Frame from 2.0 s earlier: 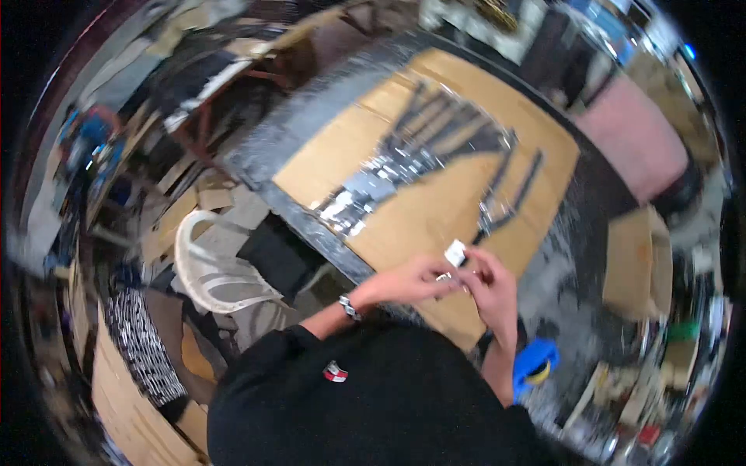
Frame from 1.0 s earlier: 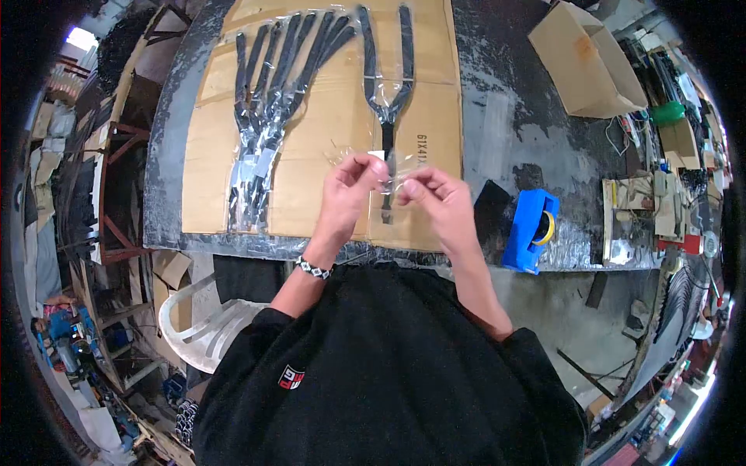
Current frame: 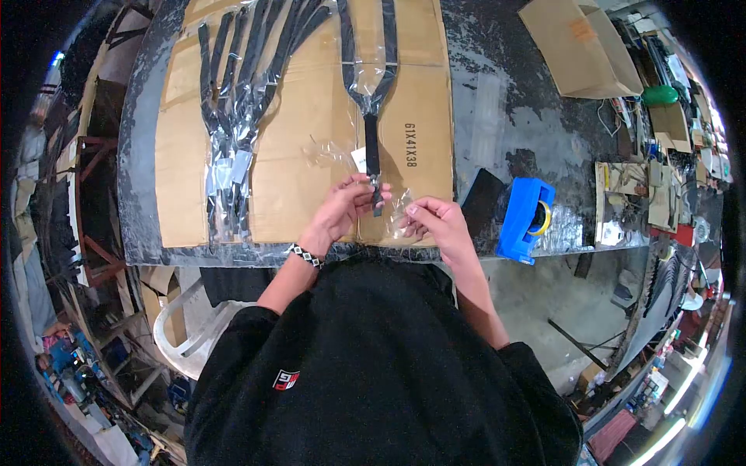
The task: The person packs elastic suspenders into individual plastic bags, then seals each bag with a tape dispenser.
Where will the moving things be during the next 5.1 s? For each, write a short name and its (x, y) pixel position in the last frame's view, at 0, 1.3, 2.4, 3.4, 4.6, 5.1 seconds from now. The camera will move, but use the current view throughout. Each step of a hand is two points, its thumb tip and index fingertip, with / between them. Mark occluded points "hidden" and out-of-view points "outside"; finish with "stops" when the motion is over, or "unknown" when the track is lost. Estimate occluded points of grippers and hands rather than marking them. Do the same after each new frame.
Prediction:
black Y-shaped suspenders with tag: (369, 111) (374, 113) (376, 116) (374, 110) (377, 125) (380, 125)
left hand: (368, 182)/(371, 179) (389, 175)/(385, 167) (362, 172)/(365, 165) (376, 139)/(386, 142) (383, 152)/(388, 155) (391, 158)/(392, 162)
right hand: (412, 208)/(407, 212) (403, 209)/(399, 212) (403, 210)/(401, 217) (402, 211)/(401, 212) (396, 182)/(396, 181) (398, 179)/(397, 181)

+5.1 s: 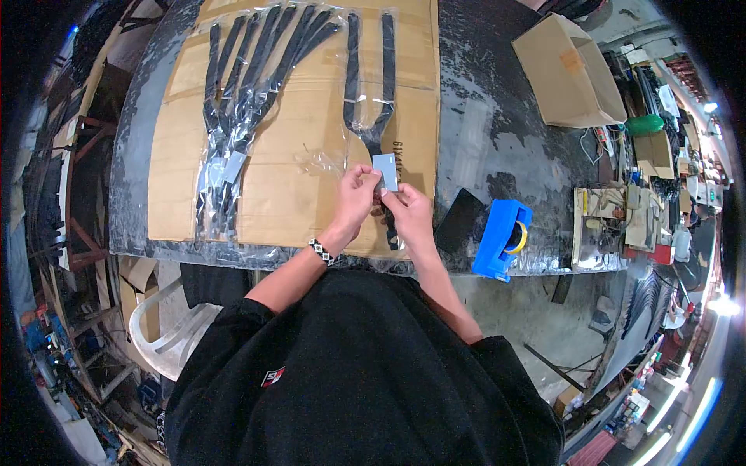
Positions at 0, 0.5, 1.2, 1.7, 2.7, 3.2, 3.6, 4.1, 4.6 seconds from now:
black Y-shaped suspenders with tag: (371, 140) (375, 145) (389, 150) (389, 153) (375, 124) (375, 118) (384, 135) (395, 129) (397, 134)
clear plastic sleeve bag: (390, 226) (388, 225) (388, 218) (386, 211) (377, 186) (379, 179) (384, 186) (395, 172) (398, 180)
left hand: (378, 170)/(379, 174) (372, 170)/(376, 176) (380, 148)/(382, 150) (380, 153)/(383, 159) (364, 106)/(359, 103) (362, 105)/(358, 98) (379, 134)/(371, 117) (375, 135)/(373, 125) (379, 140)/(381, 129)
right hand: (384, 190)/(382, 192) (384, 190)/(381, 190) (389, 183)/(386, 187) (394, 182)/(389, 184) (379, 219)/(377, 213) (383, 230)/(379, 223) (385, 239)/(384, 222) (508, 256)/(503, 255) (512, 269)/(509, 267)

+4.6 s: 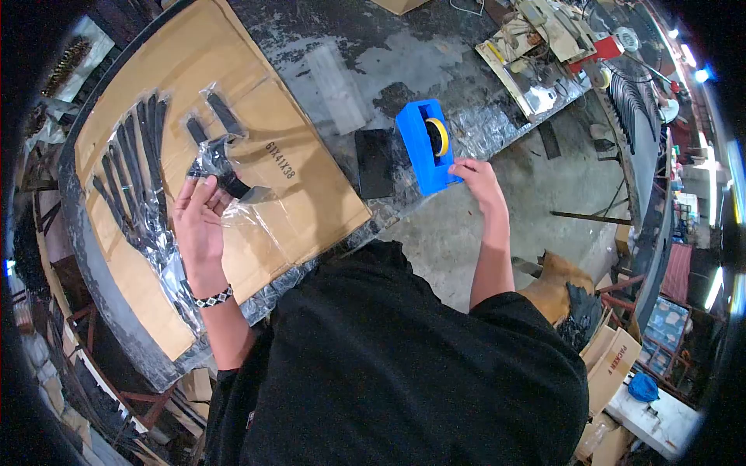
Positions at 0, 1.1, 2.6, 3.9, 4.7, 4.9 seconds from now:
black Y-shaped suspenders with tag: (217, 163) (232, 164) (230, 178) (224, 180) (230, 182) (231, 182)
clear plastic sleeve bag: (251, 193) (256, 196) (261, 211) (252, 212) (261, 221) (261, 221)
left hand: (207, 182)/(203, 172) (230, 181)/(229, 175) (238, 191)/(236, 180) (241, 191)/(237, 180) (252, 202)/(243, 187) (253, 203)/(242, 188)
right hand: (454, 168)/(452, 167) (258, 183)/(260, 183) (241, 179)/(252, 129) (235, 180)/(236, 143) (242, 180)/(248, 136) (242, 183)/(246, 139)

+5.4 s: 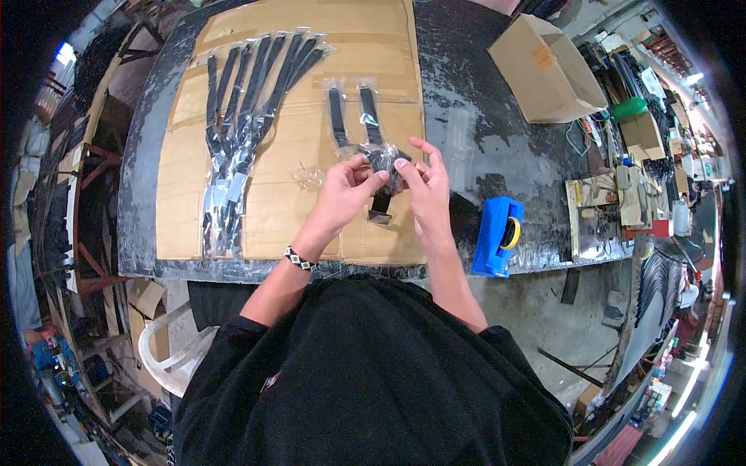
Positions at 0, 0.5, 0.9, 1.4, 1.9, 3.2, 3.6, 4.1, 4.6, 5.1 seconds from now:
black Y-shaped suspenders with tag: (380, 160) (386, 166) (388, 160) (400, 173) (419, 168) (396, 199) (404, 194) (404, 196) (405, 196) (402, 207)
clear plastic sleeve bag: (380, 205) (388, 213) (391, 198) (397, 206) (470, 113) (402, 183) (404, 174) (401, 176) (403, 177) (409, 190)
left hand: (387, 176)/(388, 168) (392, 198)/(389, 180) (348, 171)/(353, 154) (381, 167)/(407, 151) (396, 182)/(401, 171) (390, 183)/(391, 180) (383, 176)/(386, 173) (382, 174)/(386, 173) (387, 179)/(389, 176) (397, 189)/(399, 191)
right hand: (395, 164)/(412, 141) (398, 165)/(419, 142) (403, 160)/(415, 140) (444, 170)/(428, 159) (508, 188)/(452, 166) (467, 202)/(461, 201) (516, 265)/(516, 265) (510, 266)/(509, 263) (486, 288)/(484, 288) (456, 225)/(451, 220)

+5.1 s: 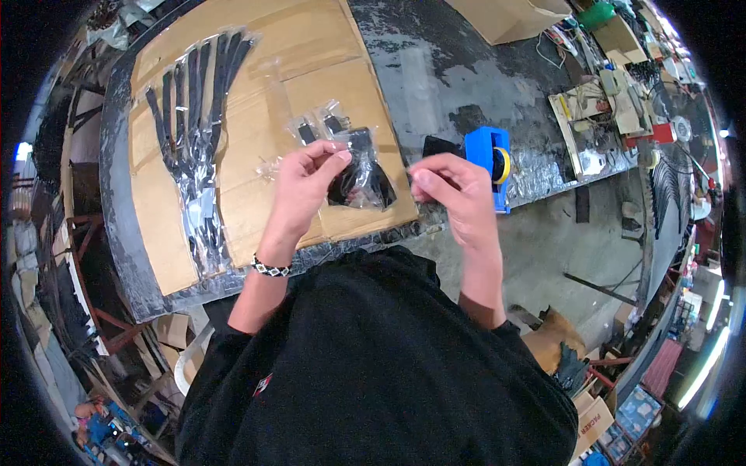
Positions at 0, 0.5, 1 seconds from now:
left hand: (344, 155)/(349, 156) (357, 163)/(360, 162) (360, 165)/(362, 164)
right hand: (420, 175)/(414, 171) (376, 164)/(382, 126) (374, 163)/(385, 132)

